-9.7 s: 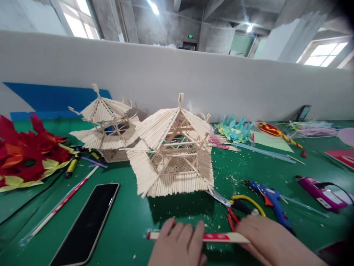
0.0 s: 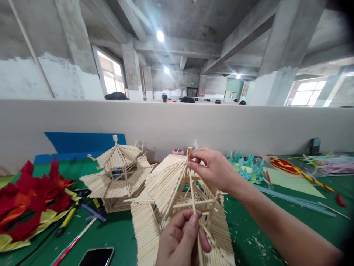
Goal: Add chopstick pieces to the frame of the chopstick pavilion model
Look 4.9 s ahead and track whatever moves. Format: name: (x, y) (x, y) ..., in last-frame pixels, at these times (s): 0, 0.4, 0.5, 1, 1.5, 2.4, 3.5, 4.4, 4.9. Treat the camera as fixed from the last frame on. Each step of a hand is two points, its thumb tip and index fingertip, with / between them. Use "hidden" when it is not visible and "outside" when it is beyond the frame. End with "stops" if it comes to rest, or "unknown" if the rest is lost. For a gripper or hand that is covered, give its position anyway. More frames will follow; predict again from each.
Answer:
bare wooden chopstick: (195, 212) (194, 213) (194, 214) (195, 215) (196, 215) (193, 213) (179, 216) (171, 215) (170, 214)
right hand: (189, 163)/(188, 164) (190, 164)/(189, 164) (190, 163)/(189, 164) (190, 163)/(189, 165) (190, 164)/(189, 164) (194, 161)/(187, 163) (195, 166)/(189, 166) stops

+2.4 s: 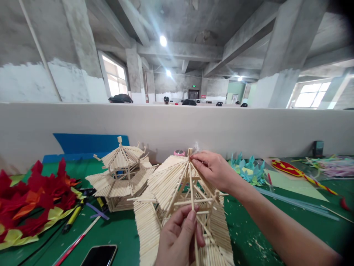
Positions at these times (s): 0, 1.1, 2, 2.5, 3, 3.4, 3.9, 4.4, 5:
bare wooden chopstick: (193, 211) (180, 213) (172, 212) (172, 211) (173, 210) (174, 209) (174, 210) (173, 209) (170, 210)
left hand: (196, 211)/(199, 209) (185, 221)/(187, 220) unknown

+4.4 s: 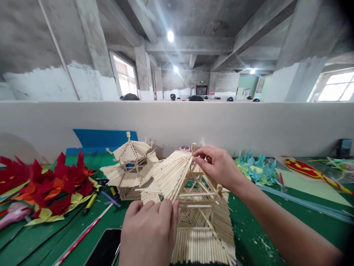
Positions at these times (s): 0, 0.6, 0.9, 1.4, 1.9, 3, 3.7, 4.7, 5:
bare wooden chopstick: (175, 200) (173, 201) (172, 201) (174, 202) hidden (192, 205) (194, 207) (196, 205) (195, 204)
left hand: (177, 206)/(169, 221) (174, 208)/(169, 221) (173, 209)/(168, 221) (172, 215)/(168, 227) unknown
right hand: (197, 159)/(194, 159) (197, 159)/(193, 160) (197, 159)/(194, 160) (198, 157)/(194, 159) (204, 153)/(199, 156) (199, 159)/(193, 158) stops

